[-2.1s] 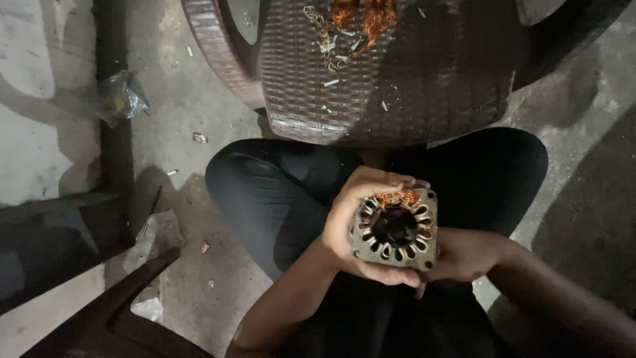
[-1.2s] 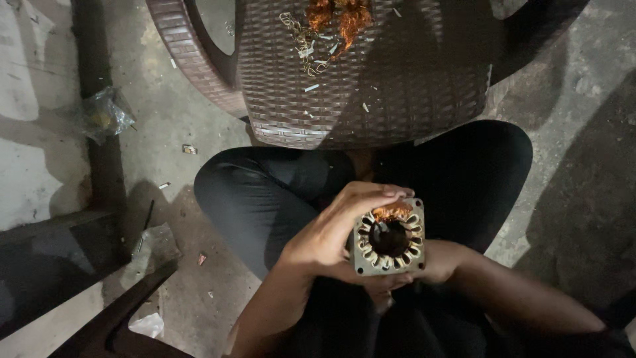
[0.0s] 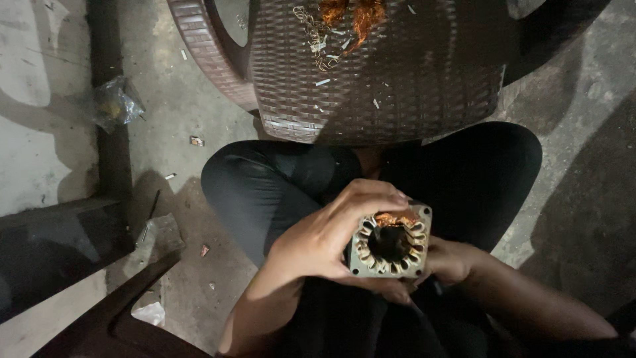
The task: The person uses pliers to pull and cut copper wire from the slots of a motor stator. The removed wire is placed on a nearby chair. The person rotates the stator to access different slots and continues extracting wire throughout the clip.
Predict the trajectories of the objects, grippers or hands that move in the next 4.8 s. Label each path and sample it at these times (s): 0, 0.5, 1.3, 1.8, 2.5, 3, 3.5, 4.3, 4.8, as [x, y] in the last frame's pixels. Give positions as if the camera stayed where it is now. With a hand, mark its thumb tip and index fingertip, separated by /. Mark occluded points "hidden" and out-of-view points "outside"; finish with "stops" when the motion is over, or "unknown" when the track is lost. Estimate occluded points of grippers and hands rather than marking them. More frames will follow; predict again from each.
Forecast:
square metal motor stator with copper winding: [391, 242] [380, 243] [369, 235] [375, 237] [378, 232] [378, 240] [383, 249] [372, 230] [358, 215]
metal pliers: [402, 245] [395, 237] [384, 225] [387, 225] [391, 226] [377, 229] [381, 237] hidden hidden
left hand: [396, 292]/[399, 203] [394, 294]/[388, 199] [371, 286]/[383, 195] [377, 293]/[379, 191] [392, 297]/[381, 196] [388, 301]/[384, 211] [386, 291]/[390, 211] [392, 269]/[373, 183] [359, 248]/[348, 163]
right hand: [403, 275]/[396, 283] [382, 282]/[369, 267] [370, 225]/[364, 212] [376, 230]/[373, 220] [398, 275]/[376, 257] [400, 281]/[377, 274] [384, 308]/[374, 294] [367, 248]/[363, 232] [355, 236]/[352, 217]

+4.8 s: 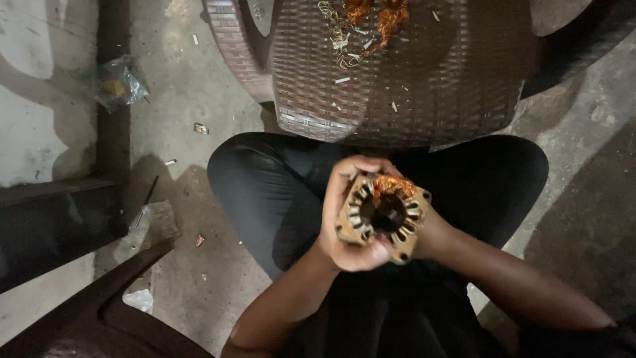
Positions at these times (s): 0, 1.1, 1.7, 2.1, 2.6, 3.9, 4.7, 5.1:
square metal motor stator with copper winding: [384, 214] [375, 217] [377, 215] [371, 206] [378, 220] [367, 216] [361, 212] [361, 212]
left hand: [385, 247]/[375, 161] [331, 199]/[375, 174] [331, 191]/[375, 166] [328, 212]/[366, 160] [359, 280]/[373, 174] [354, 223]/[363, 168] [315, 182]/[358, 167] [322, 214]/[354, 168]
right hand: [366, 235]/[364, 216] [371, 190]/[370, 172] [381, 172]/[381, 161] [386, 243]/[376, 219] [407, 263]/[388, 252] [368, 245]/[360, 228] [370, 211]/[362, 180] [379, 221]/[369, 208]

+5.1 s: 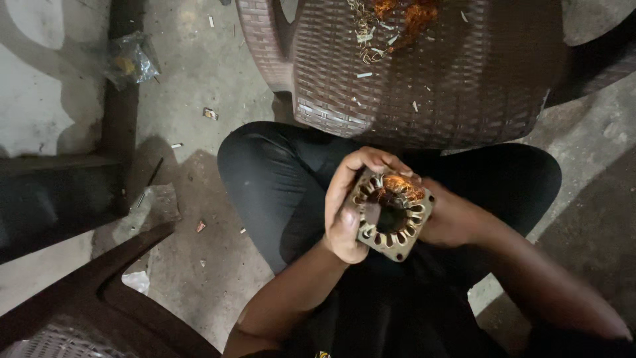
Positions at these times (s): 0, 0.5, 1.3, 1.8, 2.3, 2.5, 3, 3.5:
square metal motor stator with copper winding: [390, 212] [400, 209] [408, 231] [411, 232] [411, 211] [411, 208] [421, 199] [422, 188]
metal pliers: hidden hidden [411, 215] [409, 210] [408, 206] [407, 208] [410, 199] [409, 180]
left hand: [351, 211]/[383, 166] [400, 256]/[402, 154] [409, 290]/[423, 182] [412, 287]/[411, 182] [428, 271]/[407, 174] [429, 266]/[405, 171] [430, 253]/[422, 163] [434, 240]/[428, 141]
right hand: [394, 222]/[385, 208] [399, 237]/[385, 214] [396, 238]/[395, 216] [410, 181]/[407, 163] [407, 254]/[387, 225] [409, 250]/[386, 231] [398, 230]/[381, 216] [390, 218]/[387, 180]

